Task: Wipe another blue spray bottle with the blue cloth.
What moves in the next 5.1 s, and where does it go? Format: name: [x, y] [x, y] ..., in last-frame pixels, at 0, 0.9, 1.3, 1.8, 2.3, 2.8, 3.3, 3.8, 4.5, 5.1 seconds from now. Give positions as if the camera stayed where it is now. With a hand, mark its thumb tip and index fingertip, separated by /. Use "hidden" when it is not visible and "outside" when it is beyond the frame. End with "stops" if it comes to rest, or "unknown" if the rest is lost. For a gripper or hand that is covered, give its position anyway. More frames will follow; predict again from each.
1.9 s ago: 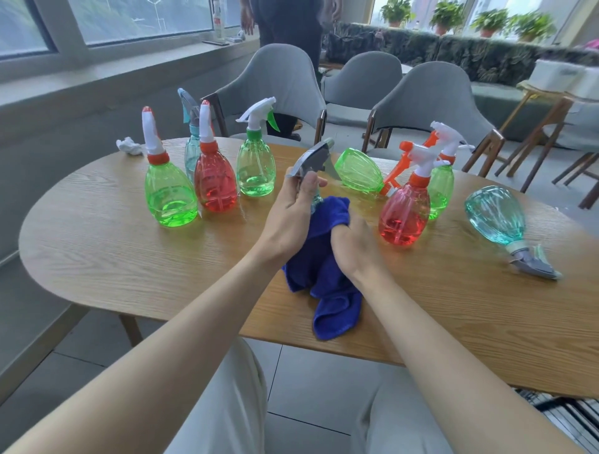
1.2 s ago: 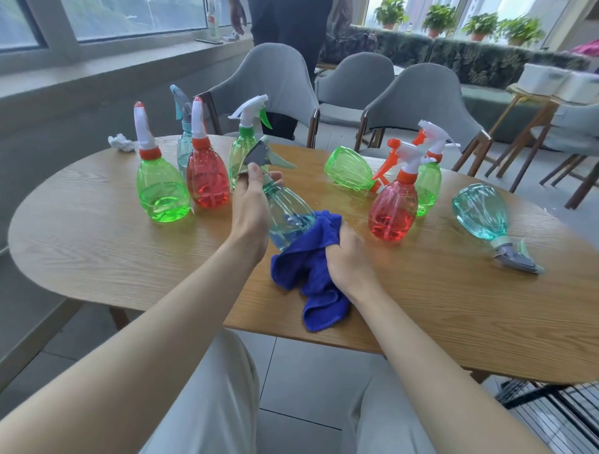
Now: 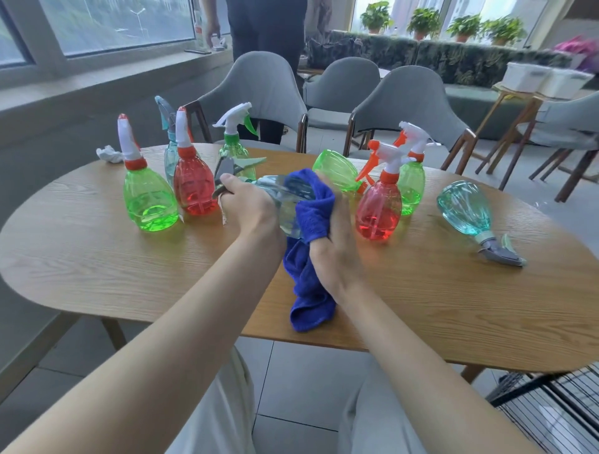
blue cloth: [307, 251] [310, 270] [309, 259] [314, 247] [304, 263] [299, 261] [295, 257] [305, 262] [303, 260] [315, 268]
blue spray bottle with grey trigger: [277, 197] [289, 192] [282, 193] [290, 195] [299, 190] [294, 195] [296, 197] [298, 200] [298, 201] [297, 208]
left hand: [222, 178]/[234, 188] [238, 144]/[253, 151] [237, 148]/[258, 151] [275, 154]/[287, 159] [304, 182]/[316, 184] [294, 201]/[301, 190] [282, 206]/[280, 194] [288, 186]/[314, 201] [290, 193]/[294, 188] [303, 238]/[292, 195]
right hand: [309, 212]/[309, 188] [327, 196]/[302, 201] [309, 193]/[302, 174] [326, 196]/[313, 180] [302, 214]/[290, 196] [299, 210]/[301, 187] [299, 207]/[297, 193] [298, 211]/[295, 198] [309, 209]/[300, 186] [335, 236]/[319, 215]

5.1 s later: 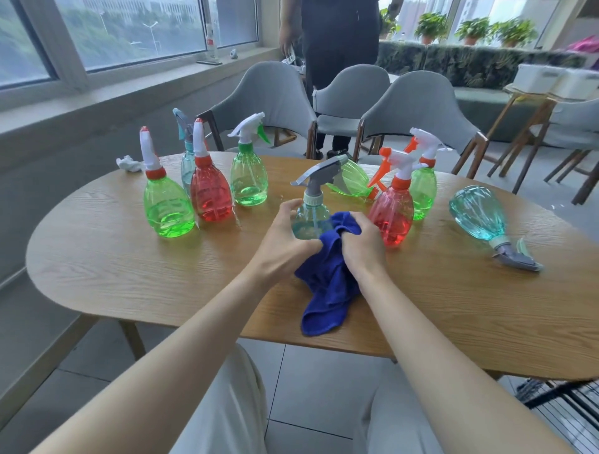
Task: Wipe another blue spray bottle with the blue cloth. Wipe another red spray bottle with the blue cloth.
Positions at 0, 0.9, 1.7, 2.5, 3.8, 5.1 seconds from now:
blue cloth: [328, 273] [309, 258] [323, 217] [340, 221] [336, 195] [400, 232]
blue spray bottle with grey trigger: [312, 215] [239, 185] stops
left hand: [316, 244]/[305, 202] [265, 207]/[215, 185] [301, 149]/[301, 145] [331, 159]/[340, 142] [366, 103]/[382, 117] [444, 164]/[431, 178]
right hand: [348, 241]/[332, 221] [310, 213]/[302, 202] [352, 186]/[350, 169] [373, 157]/[333, 137] [369, 143]/[352, 123] [432, 197]/[437, 187]

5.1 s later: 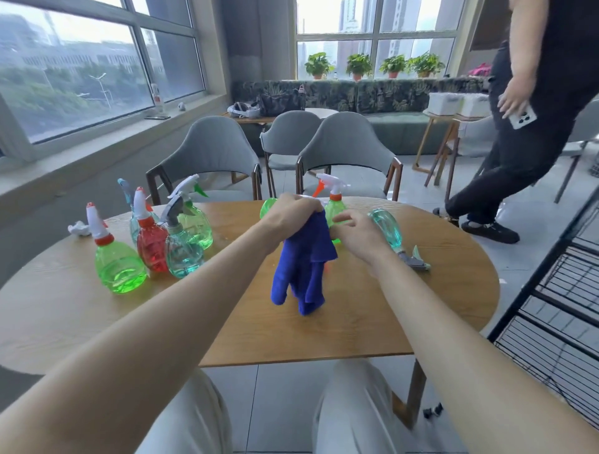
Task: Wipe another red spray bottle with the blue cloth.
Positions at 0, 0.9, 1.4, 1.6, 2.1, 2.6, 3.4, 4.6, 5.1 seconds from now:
blue cloth: [303, 260] [339, 259] [318, 247] [308, 258] [298, 270] [295, 270] [295, 268] [287, 266] [289, 268]
red spray bottle with white and orange trigger: hidden [313, 234] [304, 238] [293, 240] [276, 248] [278, 249] [278, 254] [273, 257] [273, 256]
left hand: [321, 208]/[321, 216] [313, 223]/[296, 220] [306, 219]/[309, 222] [298, 222]/[298, 229] [279, 230]/[280, 239] [276, 234]/[273, 223] [272, 244]/[278, 225] [272, 248]/[278, 228] [272, 249]/[278, 228]
right hand: [324, 231]/[332, 221] [350, 223]/[346, 223] [317, 216]/[306, 230] [311, 226]/[302, 240] [298, 236]/[288, 246] [293, 232]/[283, 242] [287, 236]/[283, 231] [281, 230]/[283, 234] [279, 236]/[286, 239]

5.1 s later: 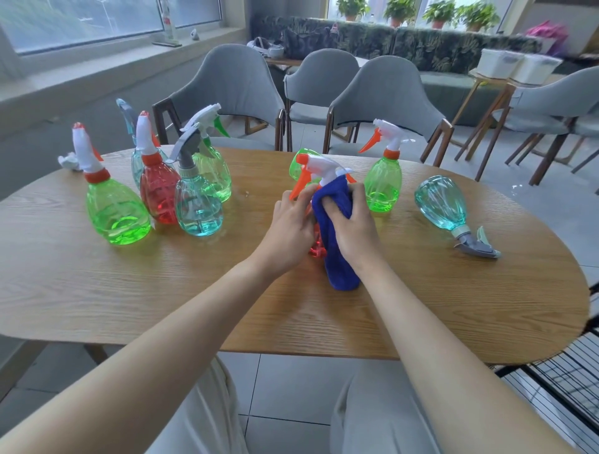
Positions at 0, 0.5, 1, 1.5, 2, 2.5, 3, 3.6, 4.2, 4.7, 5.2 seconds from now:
blue cloth: [333, 238] [340, 244] [339, 247] [333, 243] [342, 243] [332, 256] [322, 254] [338, 233] [332, 230] [333, 235] [338, 213]
red spray bottle with white and orange trigger: [317, 221] [320, 221] [317, 219] [312, 218] [317, 217] [314, 222] [306, 218] [308, 218] [304, 222] stops
left hand: [312, 211]/[322, 184] [315, 208]/[318, 187] [306, 207]/[315, 190] [303, 207]/[322, 189] [300, 197]/[303, 186] [324, 165]/[323, 184] [312, 165]/[318, 167] [310, 167]/[319, 175] [304, 166]/[320, 185] [302, 165]/[310, 188] [296, 165]/[312, 183]
right hand: [324, 196]/[333, 200] [339, 194]/[329, 196] [336, 207]/[330, 212] [324, 196]/[321, 190] [348, 199]/[339, 200] [339, 217]/[330, 224] [336, 208]/[323, 229] [368, 186]/[348, 204] [335, 175]/[324, 176] [347, 179]/[327, 192] [369, 133]/[353, 148]

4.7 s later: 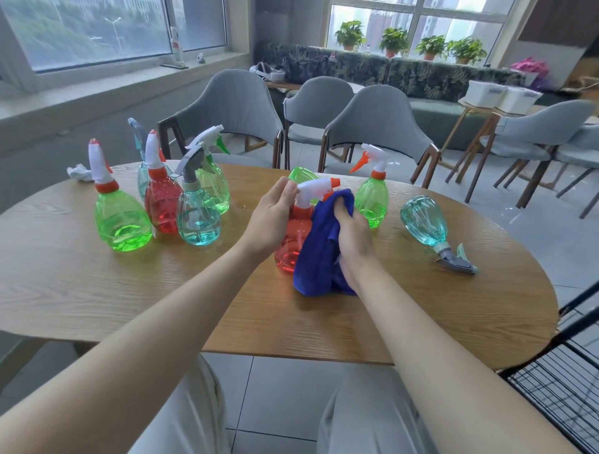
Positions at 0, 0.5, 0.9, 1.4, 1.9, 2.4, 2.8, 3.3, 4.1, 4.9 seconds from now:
blue cloth: [322, 247] [326, 227] [314, 238] [312, 243] [313, 238] [314, 238] [320, 234] [314, 241] [314, 249] [317, 254]
red spray bottle with white and orange trigger: [295, 234] [294, 236] [288, 242] [285, 241] [285, 240] [288, 251] [286, 262] [291, 247] [300, 223] [304, 218]
left hand: [294, 183]/[302, 204] [289, 183]/[304, 199] [286, 182]/[306, 187] [282, 178]/[312, 189] [291, 181]/[300, 181] [288, 173]/[299, 180] [295, 174]/[309, 203] [292, 171]/[304, 175] [293, 172]/[297, 193] [307, 162]/[306, 180]
right hand: [335, 196]/[317, 207] [354, 157]/[340, 169] [292, 184]/[293, 186] [287, 193]/[303, 191] [293, 196]/[311, 178] [311, 174]/[306, 180] [329, 174]/[331, 188] [319, 169]/[325, 190] [340, 207]/[335, 214] [341, 204]/[337, 220]

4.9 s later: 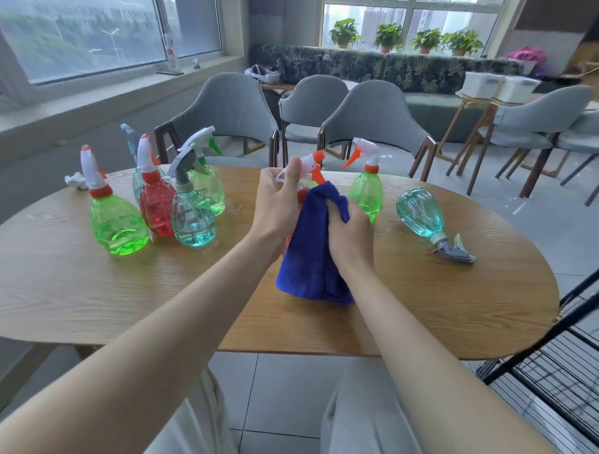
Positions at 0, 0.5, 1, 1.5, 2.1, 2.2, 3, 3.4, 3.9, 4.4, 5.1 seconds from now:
blue cloth: [311, 249] [296, 255] [301, 258] [306, 264] [302, 256] [302, 255] [298, 256] [296, 257] [293, 258] [299, 258] [302, 261]
red spray bottle with white and orange trigger: [296, 213] [293, 208] [297, 200] [292, 198] [291, 197] [293, 198] [291, 199] [287, 200] [290, 195] stops
left hand: [295, 157]/[295, 176] [280, 156]/[279, 175] [280, 149]/[283, 168] [261, 148]/[277, 164] [295, 177]/[297, 184] [299, 182]/[301, 183] [299, 177]/[304, 181] [293, 184]/[299, 185] [295, 168]/[300, 171] [294, 168]/[299, 175] [287, 165]/[294, 179]
right hand: [333, 198]/[329, 214] [313, 203]/[301, 207] [312, 200]/[301, 212] [321, 206]/[298, 221] [294, 212]/[310, 200] [299, 201]/[301, 205] [316, 198]/[297, 207] [300, 193]/[288, 203] [295, 195]/[296, 205] [309, 198]/[296, 208] [296, 208]/[316, 194]

